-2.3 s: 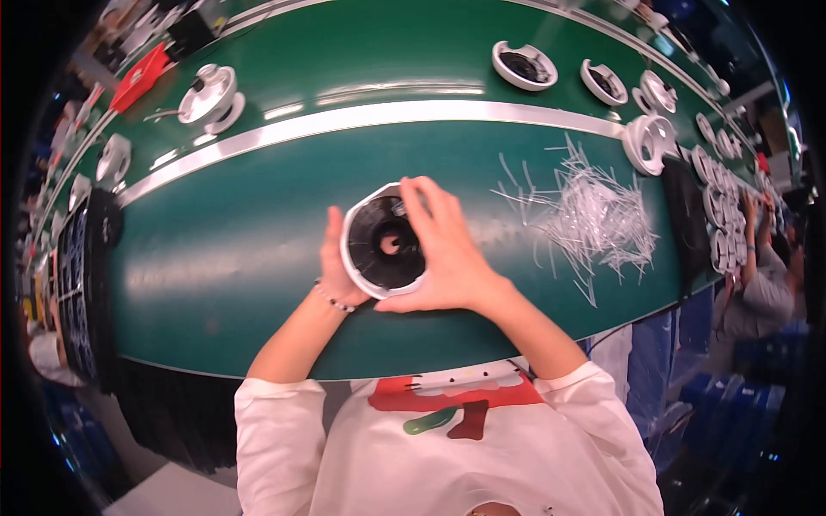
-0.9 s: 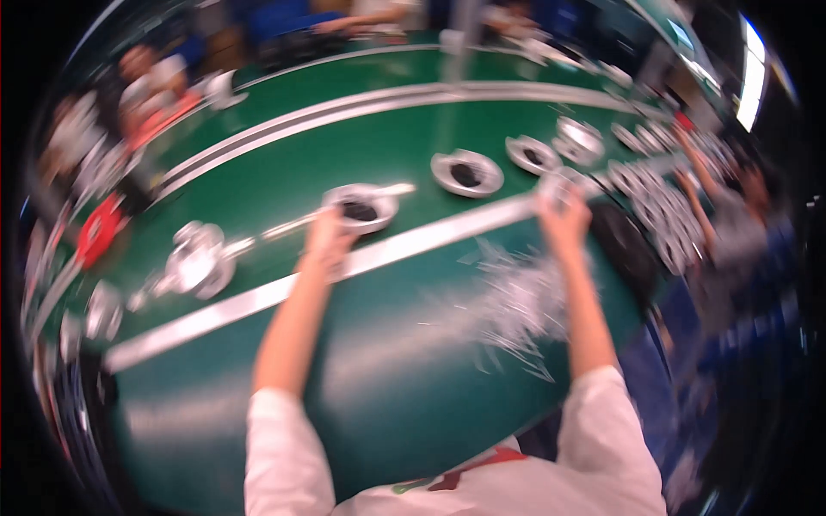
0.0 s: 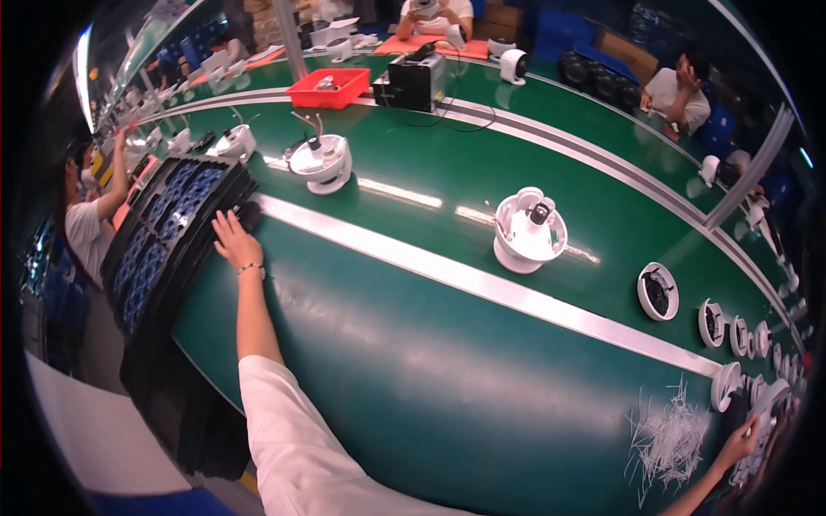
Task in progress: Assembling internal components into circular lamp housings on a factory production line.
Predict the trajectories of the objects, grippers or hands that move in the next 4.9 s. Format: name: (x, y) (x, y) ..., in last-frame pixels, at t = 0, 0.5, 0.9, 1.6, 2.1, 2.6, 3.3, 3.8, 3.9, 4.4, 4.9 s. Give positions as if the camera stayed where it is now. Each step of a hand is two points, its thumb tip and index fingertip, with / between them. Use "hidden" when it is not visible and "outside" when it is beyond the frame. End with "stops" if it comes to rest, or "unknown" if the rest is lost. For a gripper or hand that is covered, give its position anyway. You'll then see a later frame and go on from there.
white ring housing: (761, 410) (670, 412) (574, 469) (586, 471) (627, 454) (627, 455) (579, 455) (577, 455) (570, 454) (566, 463) (598, 425)
black disc with circuit board: (245, 217) (353, 267) (542, 411) (540, 409) (589, 435) (571, 448) (572, 451) (571, 453) (564, 451) (562, 459) (594, 427)
left hand: (245, 234)/(231, 213) (320, 270)/(325, 258) (508, 395)/(514, 381) (516, 383)/(519, 368) (565, 457)/(575, 405) (551, 398)/(578, 410) (537, 380)/(579, 407) (559, 414)/(587, 408) (557, 404)/(582, 411) (555, 408)/(562, 421) (580, 374)/(587, 384)
right hand: (752, 420)/(757, 416) (623, 462)/(629, 454) (521, 481)/(526, 479) (534, 489)/(584, 437) (580, 463)/(635, 413) (580, 473)/(639, 409) (525, 476)/(603, 412) (528, 468)/(603, 425) (531, 468)/(589, 430) (573, 478)/(577, 471) (620, 471)/(679, 442)

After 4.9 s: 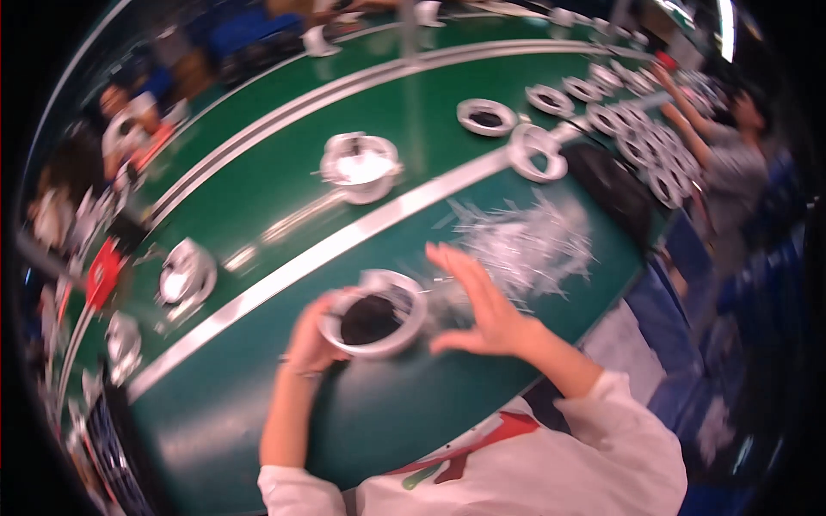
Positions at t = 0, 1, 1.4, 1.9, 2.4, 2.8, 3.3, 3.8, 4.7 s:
white ring housing: (373, 315) (294, 210) stops
black disc with circuit board: (370, 319) (292, 214) stops
white ring housing: (536, 151) (536, 140) (390, 316) (338, 415) (322, 410) (304, 401) (296, 413) (289, 422) (291, 394)
black disc with circuit board: (136, 323) (136, 323) (160, 303) (205, 433) (240, 439) (268, 412) (265, 428) (264, 433) (275, 408)
left hand: (328, 294)/(356, 290) (167, 296)/(162, 298) (178, 288)/(175, 296) (247, 420)/(230, 411) (254, 410)/(249, 399) (288, 407)/(278, 381) (258, 396)/(291, 382) (240, 407)/(287, 387) (244, 377)/(270, 372)
right hand: (442, 327)/(451, 258) (552, 163)/(554, 158) (440, 348)/(429, 342) (391, 441)/(340, 394) (339, 447)/(302, 376) (305, 445)/(314, 356) (303, 461)/(285, 373) (304, 463)/(275, 384) (342, 422)/(311, 405)

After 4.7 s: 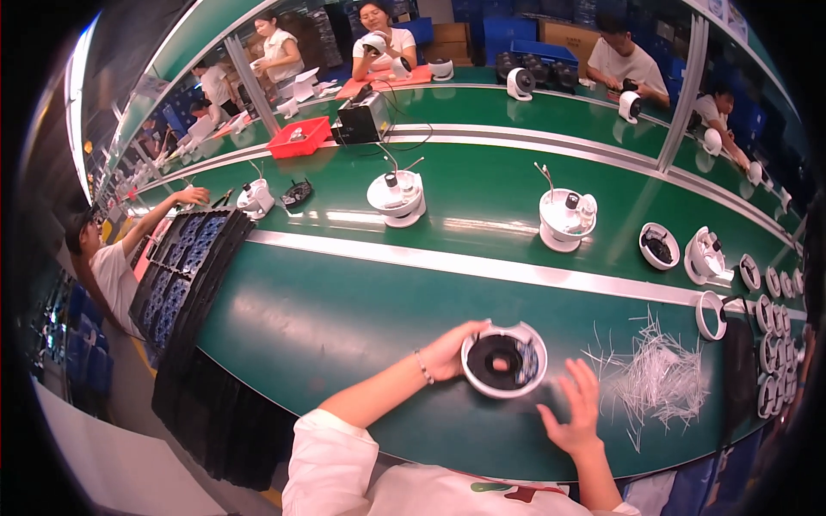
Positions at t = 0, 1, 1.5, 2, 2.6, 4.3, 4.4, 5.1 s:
white ring housing: (505, 359) (489, 203) stops
black disc with circuit board: (501, 361) (487, 205) stops
white ring housing: (711, 315) (698, 306) (636, 264) (453, 336) (409, 357) (397, 295) (390, 300) (335, 303)
black disc with circuit board: (297, 193) (297, 193) (314, 190) (320, 190) (348, 313) (383, 299) (376, 306) (329, 302)
left hand: (487, 319)/(507, 331) (391, 247)/(382, 227) (319, 212)/(309, 194) (325, 211)/(323, 204) (375, 337)/(370, 315) (389, 322)/(383, 284) (381, 332)/(398, 296) (328, 284)/(353, 283)
right hand: (548, 406)/(563, 377) (690, 322)/(696, 326) (631, 310)/(634, 301) (475, 372)/(484, 348) (418, 386)/(422, 332) (384, 311)/(429, 272) (377, 319)/(423, 274) (324, 340)/(347, 273)

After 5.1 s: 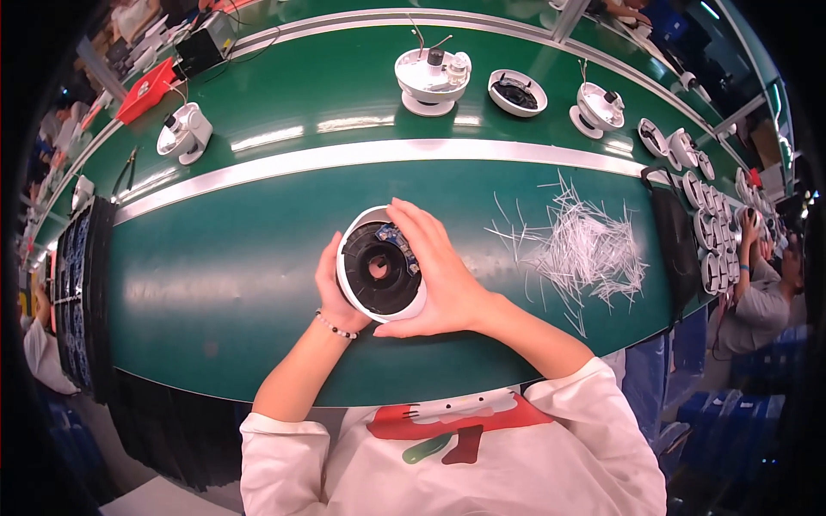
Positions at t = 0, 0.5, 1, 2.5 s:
white ring housing: (383, 263) (366, 261) (351, 248) (420, 95)
black disc with circuit board: (381, 266) (364, 262) (349, 251) (419, 97)
left hand: (334, 233)/(377, 220) (304, 232)/(366, 215) (301, 251)/(351, 217) (150, 173)/(129, 178)
right hand: (385, 326)/(396, 206) (362, 323)/(372, 209) (326, 304)/(386, 202) (355, 311)/(371, 239)

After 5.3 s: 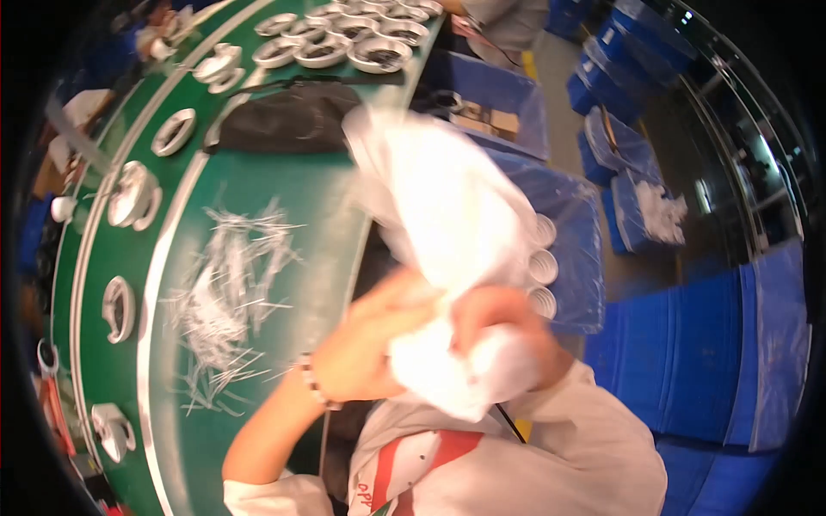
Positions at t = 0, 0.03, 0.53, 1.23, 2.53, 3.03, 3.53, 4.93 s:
white packing sheet: (445, 245) (468, 292) (406, 363) (336, 373) (763, 186) hidden hidden hidden
stack of white ring housings: hidden hidden (549, 310) (549, 310) (549, 310) (549, 310) (543, 309) (568, 301)
left hand: (437, 364)/(448, 296) (436, 375)/(451, 324) (385, 382)/(404, 364) (321, 337)/(308, 291) (271, 401)/(218, 354) (480, 468)/(508, 458) (314, 476)/(317, 487) unknown
right hand: (501, 355)/(461, 345) (523, 353)/(500, 329) (392, 440)/(393, 413) (364, 363)/(355, 284) (769, 207)/(791, 248) (593, 272)/(614, 256) (541, 309)/(546, 301) (565, 307)/(562, 275)

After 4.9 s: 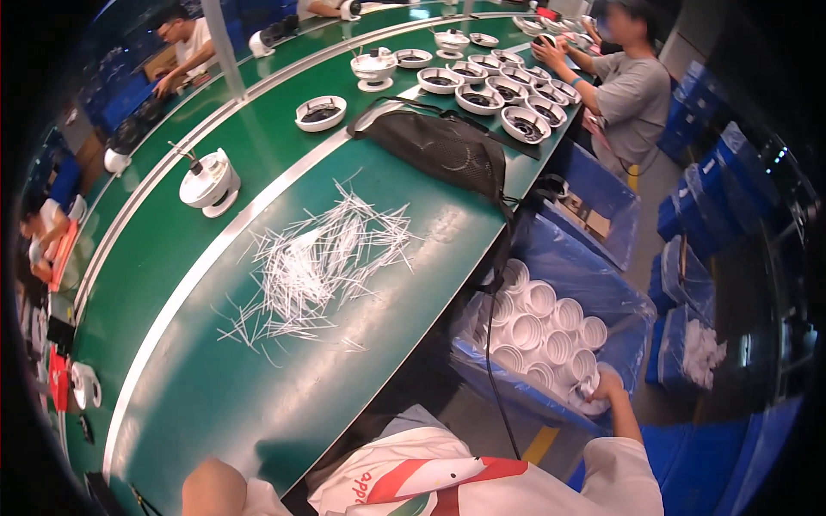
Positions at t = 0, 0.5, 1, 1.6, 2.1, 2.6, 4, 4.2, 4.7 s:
stack of white ring housings: (590, 393) (483, 139) (349, 134) (353, 138) (342, 141) (316, 139) (334, 125) stops
stack of white ring housings: (541, 378) (541, 378) (541, 378) (541, 378) (541, 378) (541, 378) hidden hidden (598, 245)
right hand: (585, 398)/(593, 369) (522, 146)/(511, 132) (371, 136)/(370, 128) (377, 141)/(381, 139) (384, 148)/(390, 144) (341, 134)/(363, 117) (519, 280)/(519, 256) (553, 267)/(548, 242) (605, 239)/(588, 219)

